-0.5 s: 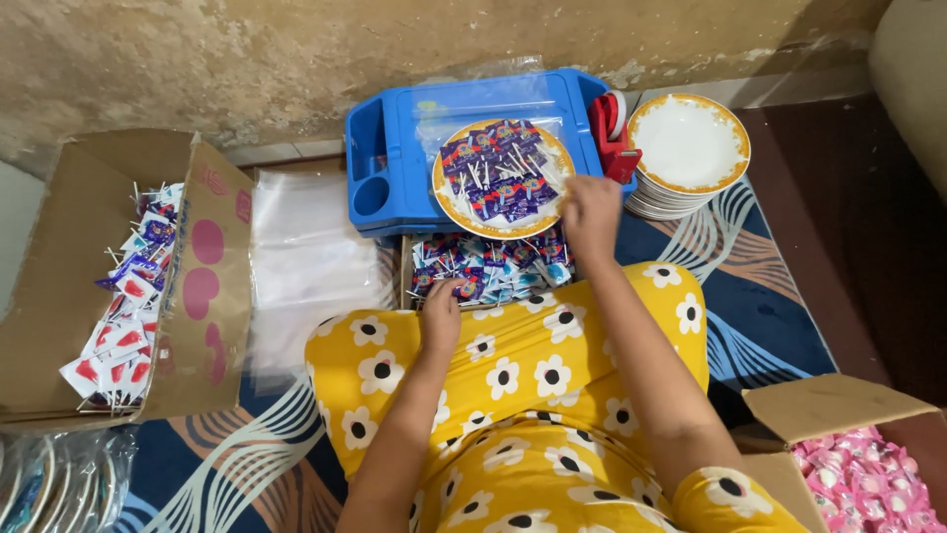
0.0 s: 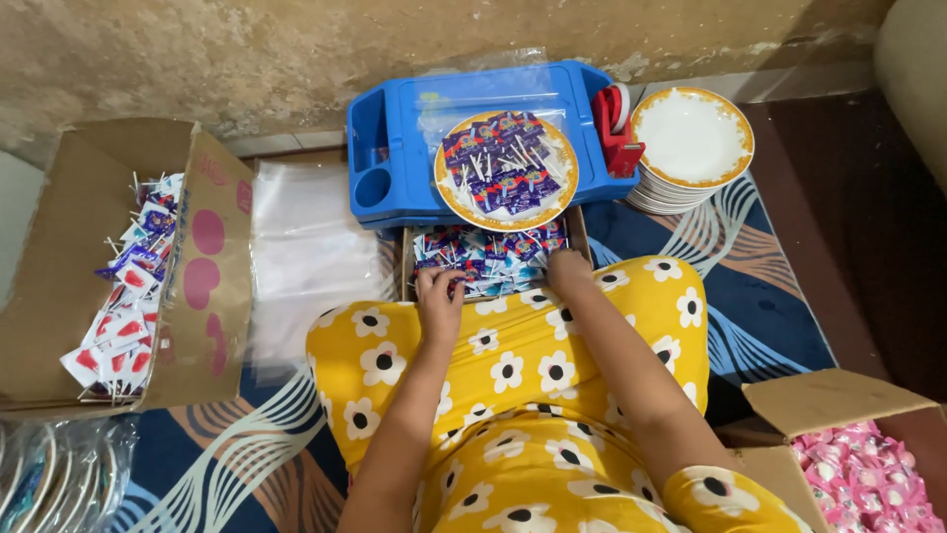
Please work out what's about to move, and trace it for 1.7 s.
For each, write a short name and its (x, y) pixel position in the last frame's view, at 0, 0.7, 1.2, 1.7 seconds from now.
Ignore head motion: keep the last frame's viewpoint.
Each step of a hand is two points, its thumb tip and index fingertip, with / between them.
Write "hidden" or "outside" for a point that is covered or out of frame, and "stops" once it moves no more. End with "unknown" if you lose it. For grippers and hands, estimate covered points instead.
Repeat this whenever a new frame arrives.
purple-wrapped lollipop: hidden (453, 278) (460, 280) (472, 219)
left hand: (463, 287)/(464, 278) (456, 281)/(458, 272) (461, 285)/(466, 276) (459, 230)/(470, 221)
right hand: (553, 268)/(553, 269) (543, 283)/(554, 281) (547, 269)/(550, 273) (526, 278)/(522, 274)

